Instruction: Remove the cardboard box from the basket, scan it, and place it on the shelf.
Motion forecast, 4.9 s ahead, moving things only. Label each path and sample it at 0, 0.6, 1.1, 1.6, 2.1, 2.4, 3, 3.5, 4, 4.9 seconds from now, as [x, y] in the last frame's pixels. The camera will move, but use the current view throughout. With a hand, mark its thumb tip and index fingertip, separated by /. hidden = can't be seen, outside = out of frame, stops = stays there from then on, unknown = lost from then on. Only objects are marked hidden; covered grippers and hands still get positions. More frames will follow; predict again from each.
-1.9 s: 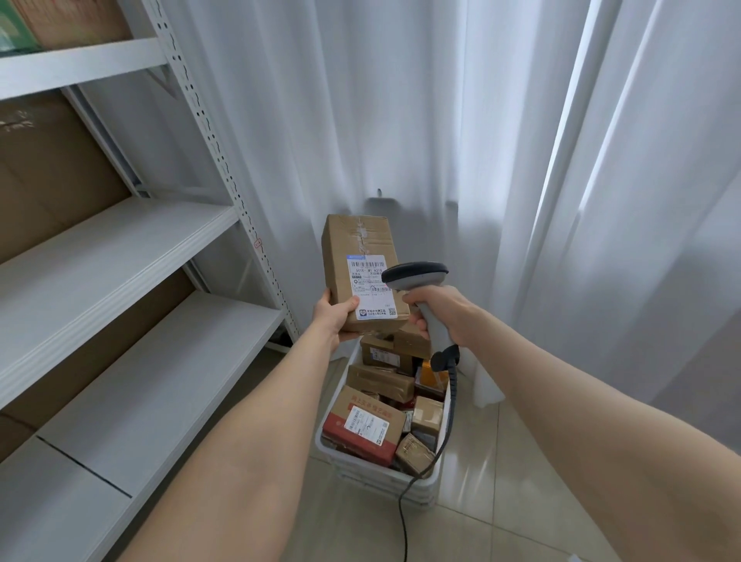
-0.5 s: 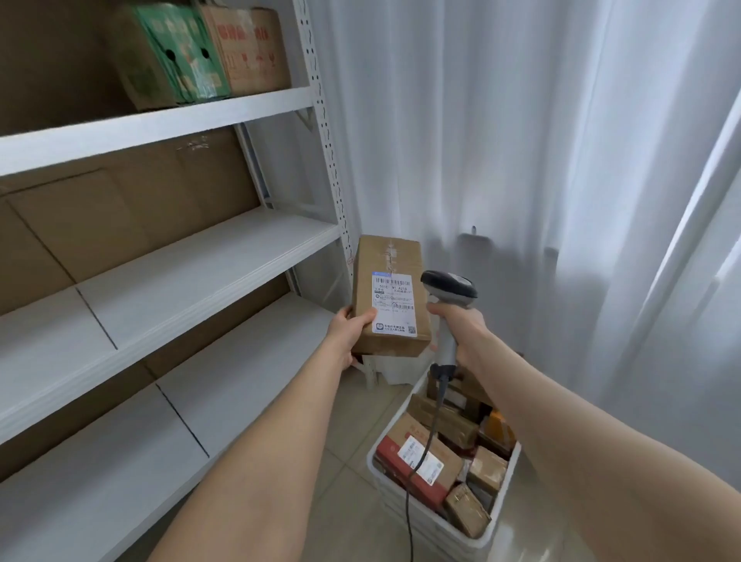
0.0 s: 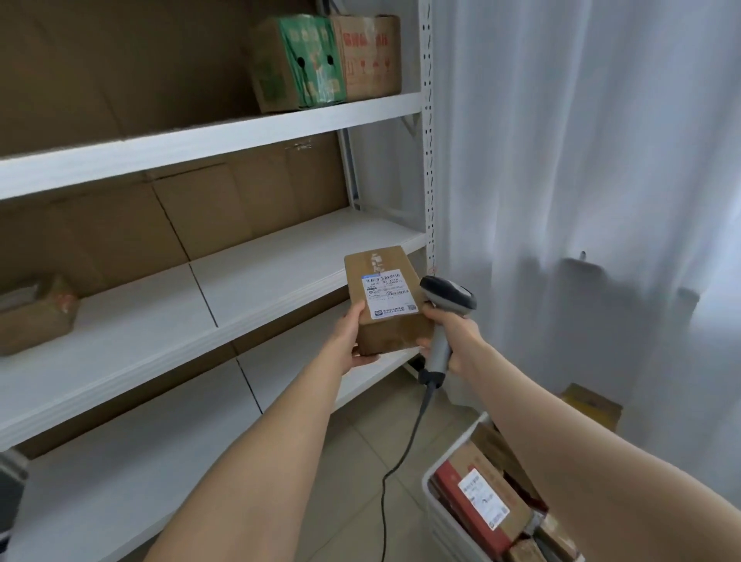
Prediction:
gray corded barcode scanner: [443, 319] [347, 233] [355, 166] [284, 90] [285, 96] [298, 109] [362, 171] [521, 343] [592, 478] [521, 511]
flat brown box with white label: [387, 299] [294, 192] [284, 120] [199, 58] [227, 92] [232, 95] [225, 98] hidden hidden hidden
left hand: [368, 301]/[369, 315] [291, 227]/[271, 213] [285, 159]/[261, 137] [187, 35]/[190, 63] [210, 72]/[213, 89] [207, 82]/[220, 89] [335, 144]/[339, 138] [479, 299]/[482, 297] [531, 423]/[532, 412] [468, 471]/[459, 469]
right hand: [418, 311]/[430, 313] [324, 232]/[338, 230] [333, 160]/[343, 165] [261, 79]/[279, 90] [264, 86]/[279, 93] [278, 101]/[294, 107] [349, 159]/[351, 167] [510, 322]/[509, 328] [584, 450]/[571, 459] [509, 491]/[514, 504]

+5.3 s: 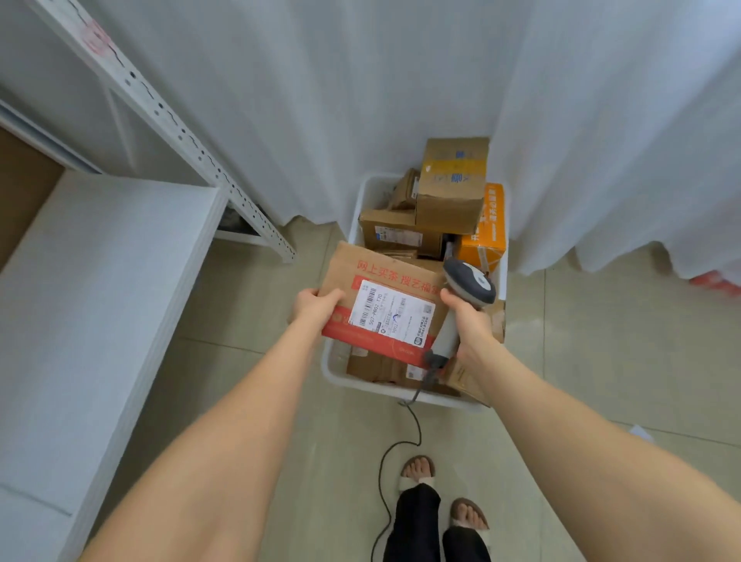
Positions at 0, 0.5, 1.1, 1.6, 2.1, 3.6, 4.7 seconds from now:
gray corded barcode scanner: [459, 305] [554, 222] [718, 189] outside [641, 295] [439, 347] [545, 235]
red and brown cardboard box: [386, 306] [377, 197] [288, 61] hidden hidden [388, 327] [397, 122]
left hand: [345, 292]/[336, 293] [255, 121]/[235, 127] unknown
right hand: [439, 291]/[451, 302] [515, 191]/[517, 210] [703, 93]/[650, 138] unknown

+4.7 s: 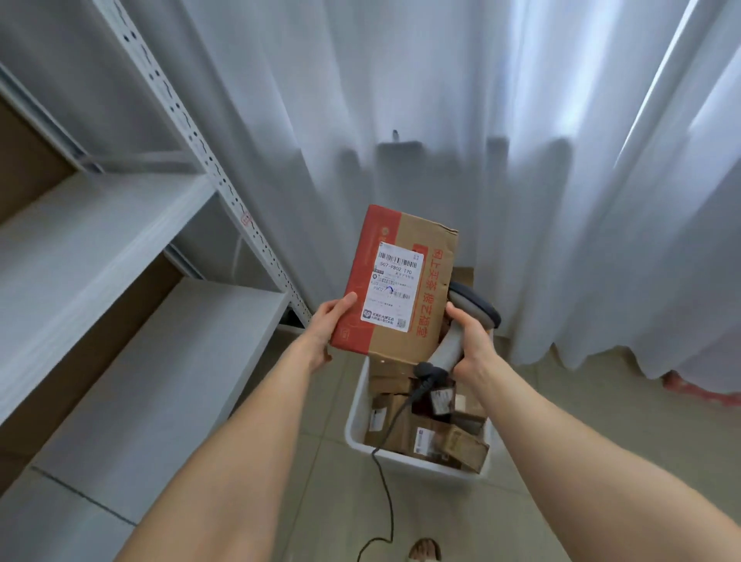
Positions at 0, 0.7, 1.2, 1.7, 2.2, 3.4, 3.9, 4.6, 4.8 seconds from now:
gray corded barcode scanner: [460, 330] [429, 292] [343, 279] [298, 282] [254, 284] [238, 288] [224, 288] [12, 147] outside
red and brown cardboard box: [396, 286] [347, 266] [295, 270] [268, 274] [242, 276] [221, 295] [194, 302] outside hidden
left hand: [363, 295]/[355, 307] [314, 294]/[308, 290] [257, 294]/[259, 291] [226, 300]/[234, 297] [193, 302]/[205, 299] [169, 324]/[179, 322] [137, 337]/[155, 336] unknown
right hand: [441, 308]/[434, 311] [401, 289]/[414, 280] [308, 280]/[315, 277] [262, 290]/[265, 289] [221, 293]/[222, 291] [198, 300]/[198, 301] [176, 305]/[178, 307] outside unknown

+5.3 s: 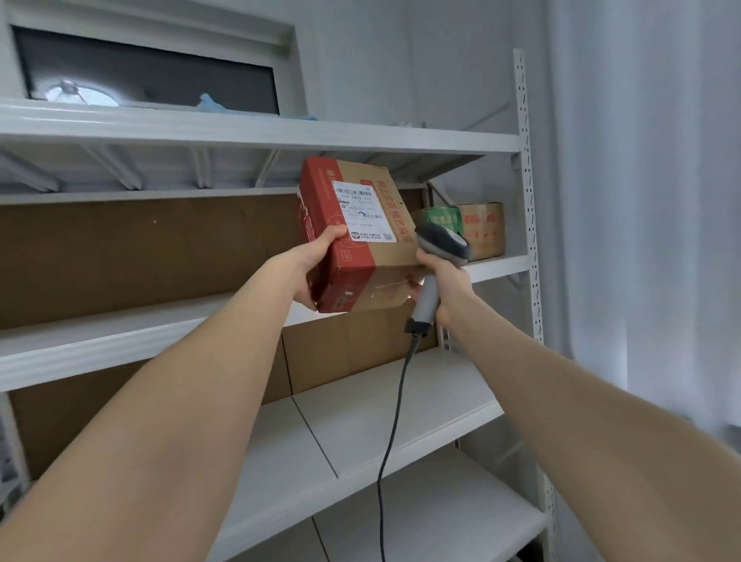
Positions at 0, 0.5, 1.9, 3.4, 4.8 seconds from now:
gray corded barcode scanner: [435, 267] [373, 249] [549, 346] outside outside
red and brown cardboard box: [359, 235] [328, 258] [358, 256] stops
left hand: [354, 226]/[341, 266] [304, 229]/[301, 269] [481, 314]/[465, 302] outside outside
right hand: [409, 255]/[424, 261] [352, 241]/[360, 246] [525, 334]/[530, 342] outside outside

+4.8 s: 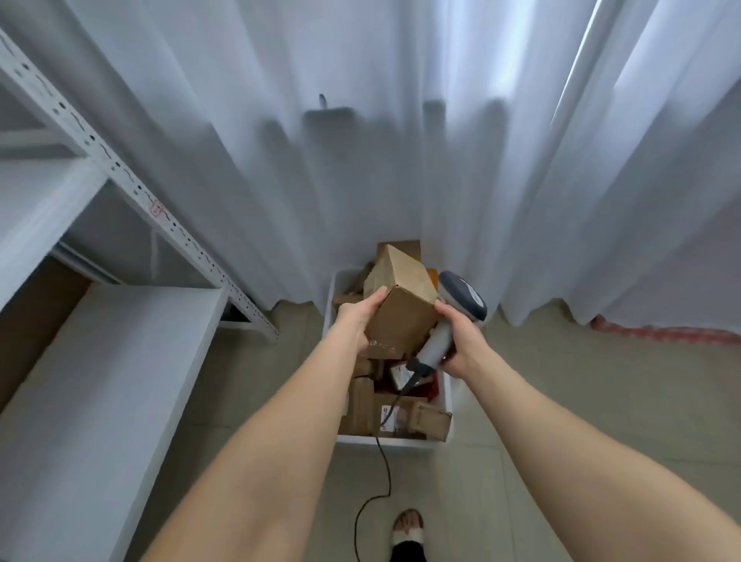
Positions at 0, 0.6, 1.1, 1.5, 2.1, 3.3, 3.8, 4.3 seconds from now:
gray corded barcode scanner: [449, 319] [469, 369] [477, 399] [290, 467] [123, 559] outside outside outside
narrow brown box with white label: [399, 299] [384, 317] [340, 399] [67, 502] outside outside outside outside
left hand: [393, 287]/[388, 304] [383, 366]/[351, 337] [325, 402]/[323, 392] outside/[103, 477] outside outside outside outside
right hand: [427, 304]/[426, 309] [431, 373]/[438, 351] [423, 404]/[424, 363] [182, 504]/[248, 412] outside/[59, 525] outside/[58, 560] outside outside

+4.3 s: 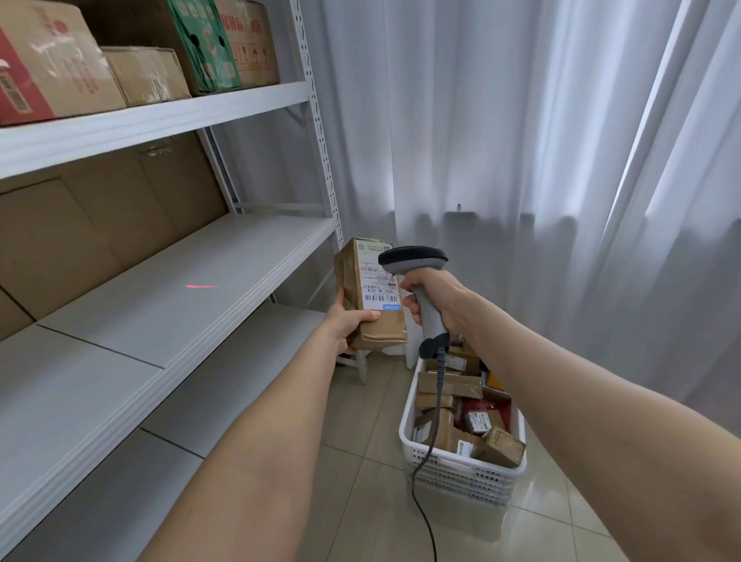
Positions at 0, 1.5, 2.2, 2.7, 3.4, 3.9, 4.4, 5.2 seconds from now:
gray corded barcode scanner: [421, 287] [258, 123] [249, 162] [308, 184] [348, 234] [303, 234] [292, 211] [276, 211]
narrow brown box with white label: [370, 292] [145, 42] [165, 133] [232, 218] [285, 230] [243, 229] [253, 216] [237, 216]
left hand: [380, 316]/[356, 290] [162, 70]/[100, 53] [155, 128]/[140, 132] [180, 189]/[184, 212] [209, 189]/[204, 243] [250, 217]/[240, 234] [259, 206]/[250, 220] [235, 207]/[226, 215]
right hand: [401, 289]/[401, 289] [220, 96]/[232, 109] [208, 144]/[223, 154] [275, 161]/[283, 181] [325, 208]/[339, 233] [282, 219]/[293, 232] [274, 201]/[280, 212] [263, 201]/[267, 212]

